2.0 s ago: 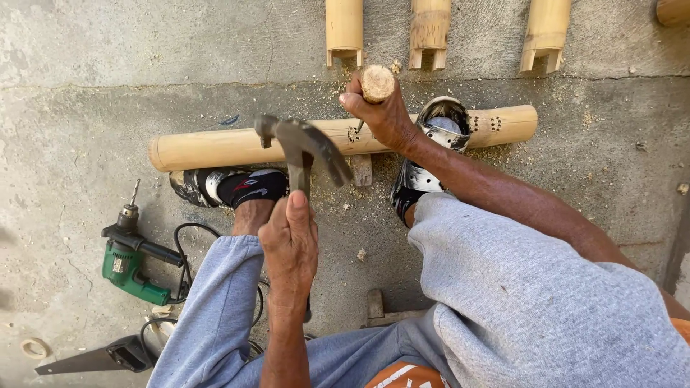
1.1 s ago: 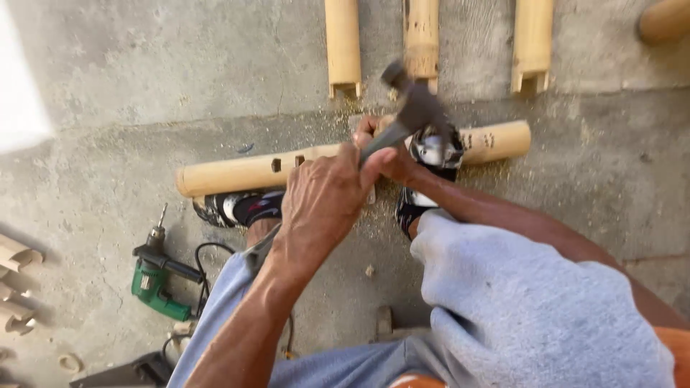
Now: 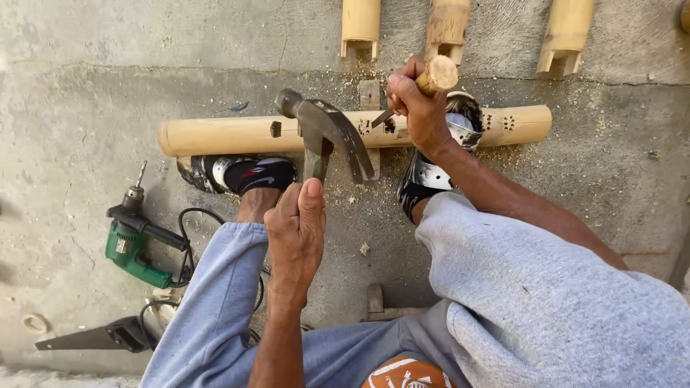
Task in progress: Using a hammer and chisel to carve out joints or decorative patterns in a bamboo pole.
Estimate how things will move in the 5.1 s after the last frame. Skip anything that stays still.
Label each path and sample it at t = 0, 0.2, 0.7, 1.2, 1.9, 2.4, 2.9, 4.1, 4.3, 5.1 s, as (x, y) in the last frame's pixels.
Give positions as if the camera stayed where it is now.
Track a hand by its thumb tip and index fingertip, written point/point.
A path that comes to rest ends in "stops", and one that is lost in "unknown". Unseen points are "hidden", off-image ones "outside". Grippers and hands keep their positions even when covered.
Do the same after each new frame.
claw hammer: (315, 162) (318, 159) (409, 133) (397, 113) (383, 127) (320, 220) (334, 212) (326, 200) (323, 186) (392, 113)
wooden-handled chisel: (416, 93) (415, 94) (403, 97) (418, 115) (437, 88) (425, 82) (445, 64) (407, 84) (408, 83) (404, 95)
left hand: (312, 183)/(316, 214) (314, 183)/(318, 214) (395, 159)/(365, 162) (406, 134)/(368, 151) (375, 153)/(347, 184) (315, 232)/(333, 255) (327, 227)/(340, 251) (322, 216)/(337, 241) (321, 203)/(326, 230) (402, 136)/(369, 111)
right hand: (394, 79)/(402, 92) (393, 83)/(400, 94) (375, 98)/(382, 106) (378, 112)/(386, 122) (422, 87)/(397, 82) (416, 59)/(424, 73) (483, 9)/(463, 37) (388, 70)/(400, 83) (387, 71)/(398, 85) (378, 95)/(380, 94)

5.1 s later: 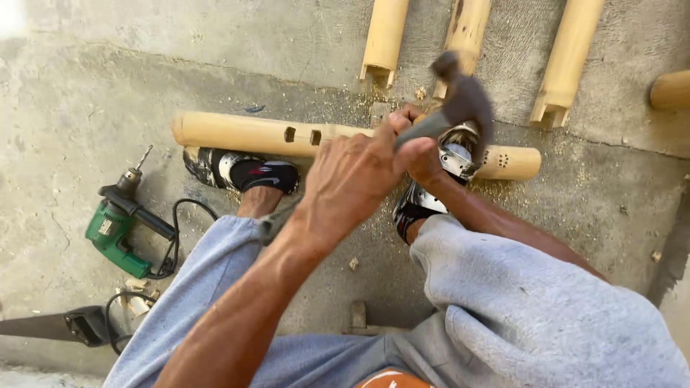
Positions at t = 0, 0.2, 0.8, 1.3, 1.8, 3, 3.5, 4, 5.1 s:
claw hammer: (420, 129) (407, 134) (373, 149) (349, 154) (402, 120) (358, 146) (392, 137) (417, 143) (333, 195)
wooden-handled chisel: (418, 119) (418, 108) (448, 102) (438, 102) (426, 95) (446, 88) (415, 115) (412, 119) (413, 96)
left hand: (430, 149)/(397, 126) (422, 149)/(387, 148) (371, 168)/(346, 191) (345, 176)/(332, 205) (410, 146)/(372, 157) (353, 170)/(336, 197) (399, 158)/(363, 172) (400, 167)/(367, 173) (344, 203)/(330, 217)
right hand: (396, 115)/(396, 115) (388, 122)/(388, 115) (401, 92)/(411, 103) (413, 94)/(424, 109) (394, 110)/(401, 122) (415, 105)/(408, 94) (390, 112)/(398, 129) (378, 132)/(387, 145) (387, 79)/(394, 103)

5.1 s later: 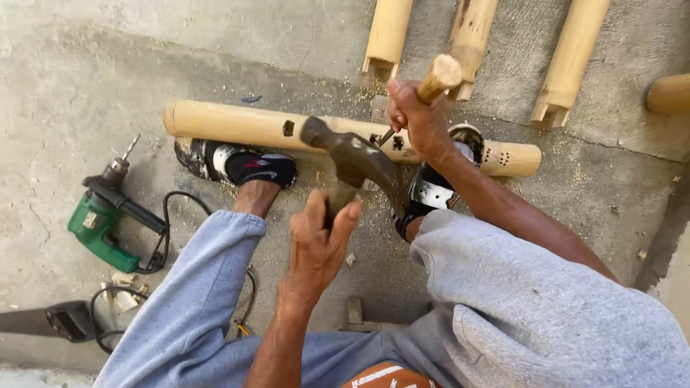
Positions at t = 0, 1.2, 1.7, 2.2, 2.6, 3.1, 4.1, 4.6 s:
claw hammer: (342, 194) (374, 168) (381, 173) (329, 194) (328, 195) (329, 197) (380, 172) (310, 176)
wooden-handled chisel: (420, 99) (403, 128) (403, 101) (431, 109) (431, 114) (429, 119) (390, 162) (463, 99)
left hand: (354, 203)/(336, 216) (383, 186)/(350, 200) (381, 193)/(351, 210) (329, 208)/(323, 234) (328, 208)/(323, 237) (328, 211)/(324, 239) (385, 187)/(352, 202) (309, 190)/(309, 217)
right hand: (397, 81)/(400, 105) (363, 135)/(367, 129) (374, 129)/(384, 97) (406, 97)/(416, 112) (403, 106)/(416, 123) (401, 112)/(414, 128) (368, 151)/(378, 155) (398, 115)/(414, 125)

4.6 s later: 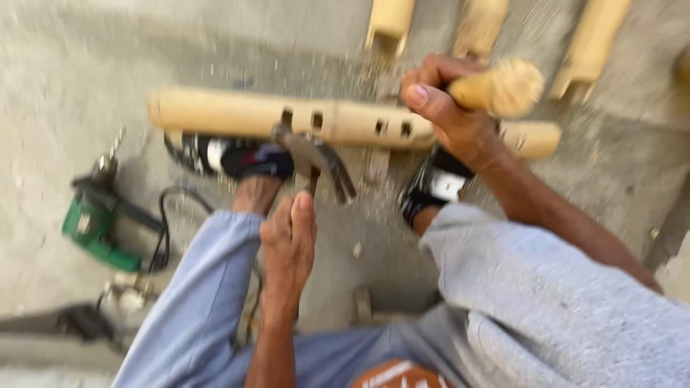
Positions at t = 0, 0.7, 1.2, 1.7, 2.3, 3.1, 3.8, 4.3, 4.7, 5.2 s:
claw hammer: (307, 181) (325, 174) (401, 129) (416, 173) (377, 171) (339, 176) (382, 111) (376, 126) (359, 163) (346, 175)
wooden-handled chisel: (469, 93) (415, 93) (409, 111) (408, 127) (433, 92) (399, 103) (393, 99) (425, 73) (451, 52) (419, 72)
left hand: (308, 197)/(309, 224) (325, 190)/(322, 221) (407, 148)/(367, 171) (414, 181)/(372, 194) (378, 186)/(351, 209) (340, 189)/(330, 219) (383, 132)/(353, 158) (379, 137)/(359, 159) (357, 181)/(357, 209) (365, 191)/(350, 214)
right hand: (399, 113)/(416, 122) (389, 84)/(396, 102) (383, 110)/(388, 113) (391, 120)/(396, 123) (414, 80)/(417, 93) (370, 109)/(388, 118) (360, 112)/(364, 105) (367, 149)/(372, 135) (469, 27)/(473, 55) (402, 61)/(416, 71)

